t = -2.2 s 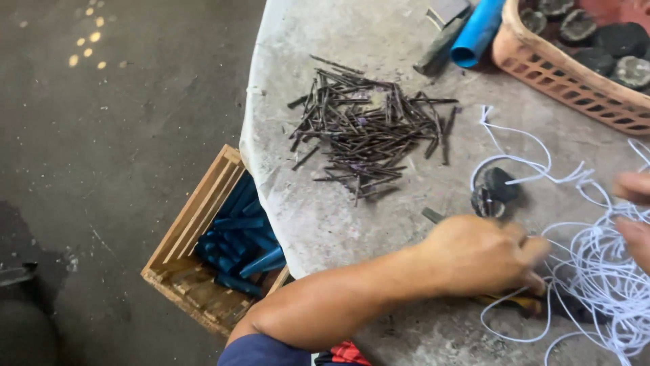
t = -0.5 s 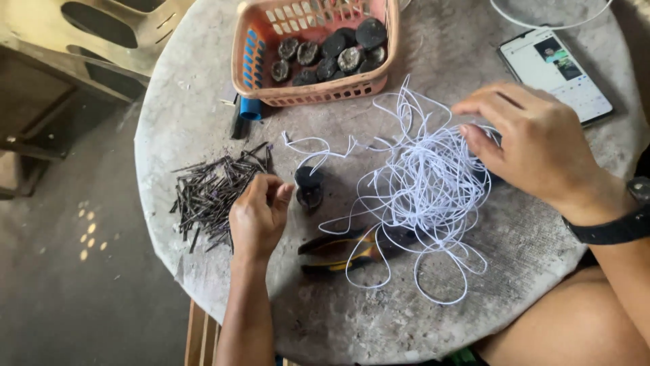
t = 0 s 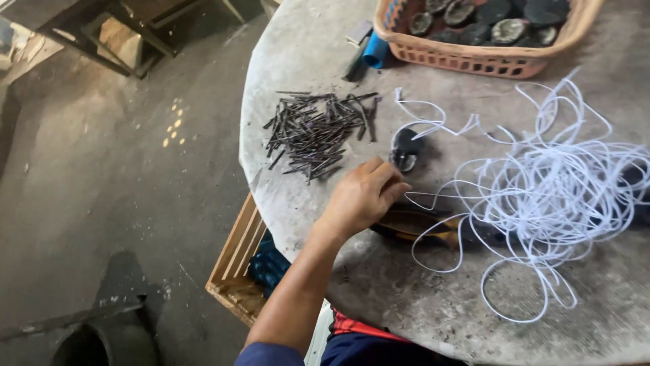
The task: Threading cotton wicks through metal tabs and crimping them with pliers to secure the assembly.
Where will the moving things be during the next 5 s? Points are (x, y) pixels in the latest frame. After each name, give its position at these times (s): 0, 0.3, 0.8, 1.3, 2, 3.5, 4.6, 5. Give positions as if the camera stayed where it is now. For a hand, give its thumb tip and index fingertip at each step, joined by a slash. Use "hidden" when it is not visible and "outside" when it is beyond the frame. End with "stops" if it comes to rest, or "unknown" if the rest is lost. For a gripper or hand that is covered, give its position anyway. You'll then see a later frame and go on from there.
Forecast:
round black rubber disc: hidden hidden hidden hidden outside (419, 108) (438, 138) (471, 168)
knotted white cord loop: hidden hidden hidden hidden hidden hidden outside (505, 139)
left hand: (405, 184)/(396, 179) (347, 161)/(344, 161) (390, 197)/(384, 188) (369, 203)/(369, 191) (350, 146)/(348, 141) (411, 129)/(413, 121) (427, 150)/(430, 141) (455, 173)/(458, 175)

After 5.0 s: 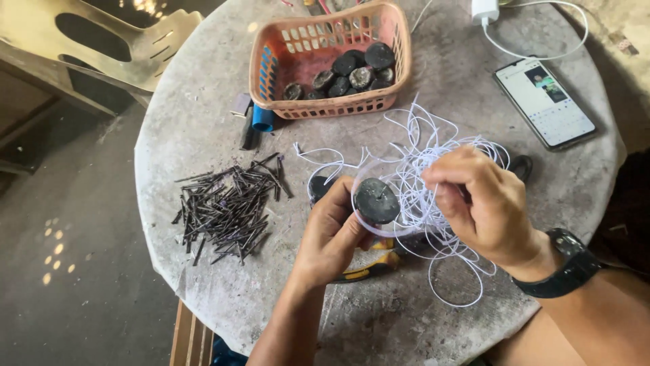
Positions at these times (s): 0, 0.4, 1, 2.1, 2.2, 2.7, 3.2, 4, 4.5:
black-handled hook needle tool: hidden hidden hidden (303, 275) (316, 267) hidden hidden hidden hidden
round black rubber disc: (377, 200) (397, 201) (358, 216) (287, 211) (303, 204) (432, 223) (430, 188) (441, 208) (438, 188)
knotted white cord loop: (391, 168) (400, 190) (402, 183) (433, 158) (436, 152) (468, 213) (426, 212) (461, 218) (444, 198)
left hand: (366, 211)/(370, 209) (389, 208)/(388, 210) (349, 230)/(353, 224) (289, 229)/(300, 213) (303, 224)/(313, 207) (419, 233)/(426, 246) (418, 238)/(433, 255) (332, 247)/(334, 241) (247, 198)/(249, 201)
right hand: (438, 184)/(430, 177) (472, 180)/(454, 173) (460, 182)/(452, 175) (532, 163)/(524, 129) (562, 122)/(536, 108) (460, 246)/(445, 185) (428, 185)/(417, 183) (437, 203)/(414, 177) (437, 212)/(413, 182)

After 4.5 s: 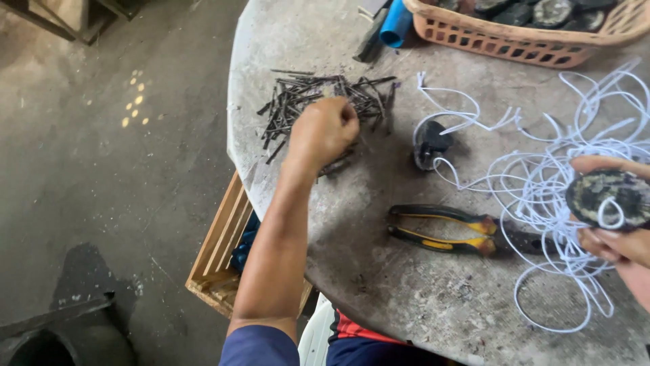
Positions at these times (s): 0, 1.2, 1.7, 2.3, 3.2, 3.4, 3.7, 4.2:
black-handled hook needle tool: hidden (525, 191) (516, 177) (522, 192) (531, 215) (530, 207) (525, 195) (499, 188)
round black rubber disc: (609, 199) (550, 220) (526, 235) (554, 217) (543, 250) (539, 253) (540, 249) (526, 244)
knotted white cord loop: (610, 213) (518, 234) (525, 239) (553, 217) (521, 258) (526, 259) (529, 253) hidden
short thin dark stick: hidden hidden (560, 226) (575, 210) (559, 248) (558, 249) (558, 251) (528, 247)
left hand: (352, 119)/(351, 122) (562, 220)/(555, 218) (563, 213)/(562, 207) (551, 204)/(530, 206) (555, 250)/(538, 226) (558, 247)/(537, 223) (555, 240)/(534, 218) (531, 233)/(525, 208)
right hand: (586, 225)/(573, 178) (560, 231)/(530, 239) (543, 238)/(503, 217) (559, 221)/(535, 215) (555, 242)/(525, 248) (542, 248)/(522, 251) (543, 258)/(521, 258) (528, 242)/(516, 254)

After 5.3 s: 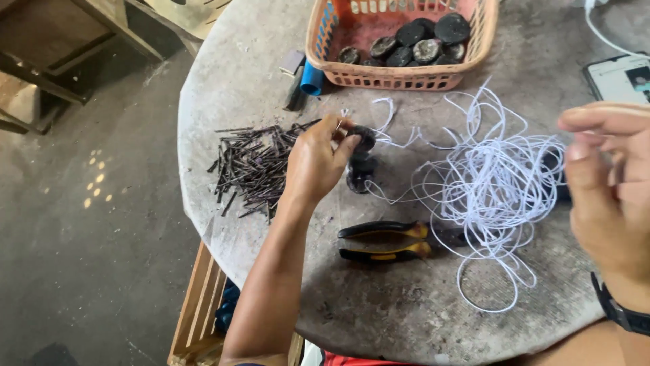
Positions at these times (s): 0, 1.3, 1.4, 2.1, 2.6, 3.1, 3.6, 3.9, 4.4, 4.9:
black-handled hook needle tool: (337, 126) (375, 34) hidden hidden hidden hidden (474, 167) (464, 174) (446, 179) (430, 183)
round black rubber disc: hidden hidden hidden hidden outside (533, 145) (490, 156) (486, 165) (478, 168) (457, 174)
knotted white cord loop: hidden (600, 185) (607, 175) outside (639, 97) (589, 111) (543, 115) (542, 116) (521, 134) (508, 146)
left hand: (354, 137)/(348, 126) (399, 48)/(399, 49) (410, 39)/(408, 41) (414, 43)/(413, 41) (449, 17)/(435, 16) (477, 146)/(483, 162) (462, 171)/(466, 167) (458, 177)/(457, 187) (453, 181)/(454, 175) (444, 182)/(435, 189)
right hand: (581, 139)/(574, 126) outside unknown

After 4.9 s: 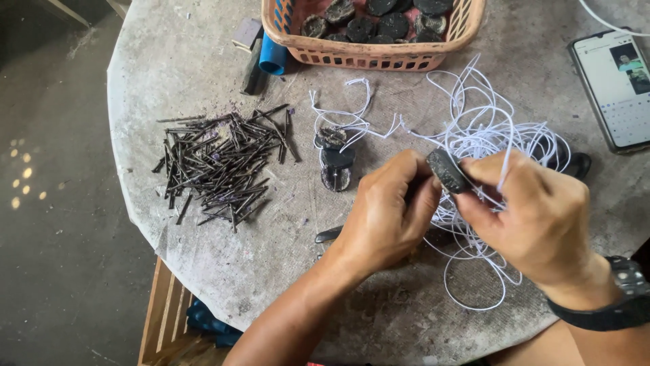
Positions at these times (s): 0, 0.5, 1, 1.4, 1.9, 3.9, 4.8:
black-handled hook needle tool: (418, 183) (409, 185) (416, 154) (411, 152) hidden hidden hidden
round black rubber disc: (448, 171) (454, 176) (413, 161) (409, 158) (458, 172) (536, 139) (451, 176)
knotted white cord loop: (505, 137) (486, 134) (477, 171) (480, 163) (533, 174) (544, 153) (504, 160)
left hand: (435, 182)/(425, 190) (437, 184)/(433, 197) (398, 170)/(421, 164) (397, 167)/(420, 161) (439, 184)/(466, 168) (269, 146)/(259, 137) (420, 185)/(408, 180)
right hand: (455, 191)/(479, 175) (513, 189)/(488, 191) (542, 194)/(513, 200) (557, 177)/(532, 178) (520, 204)/(554, 128) (555, 151)/(548, 164) (467, 182)/(456, 161)

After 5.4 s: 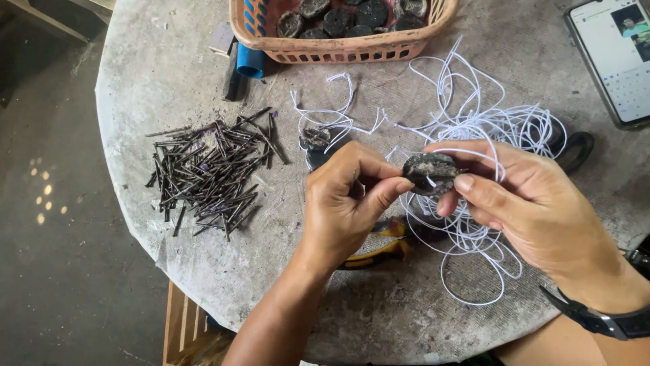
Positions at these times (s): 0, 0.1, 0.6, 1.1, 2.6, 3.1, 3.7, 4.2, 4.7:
black-handled hook needle tool: hidden (361, 192) (369, 182) (332, 173) (250, 154) (297, 154) (298, 65) hidden hidden
round black rubber disc: (431, 173) (430, 172) (421, 172) (378, 185) (284, 153) (321, 186) (340, 191) stops
knotted white cord loop: (485, 150) (484, 152) (474, 152) (471, 146) (268, 115) (278, 108) hidden hidden hidden
short thin dark stick: (421, 178) (424, 177) (424, 175) (393, 188) hidden hidden hidden hidden hidden
left hand: (408, 183)/(394, 182) (409, 182)/(391, 182) (407, 183)/(396, 168) (370, 184)/(368, 186) (282, 155)/(274, 146) (319, 174)/(314, 167) (320, 77)/(295, 100) outside outside
right hand: (456, 181)/(427, 152) (455, 184)/(427, 149) (447, 182)/(425, 155) (493, 151)/(465, 149) (623, 66)/(620, 68) unknown

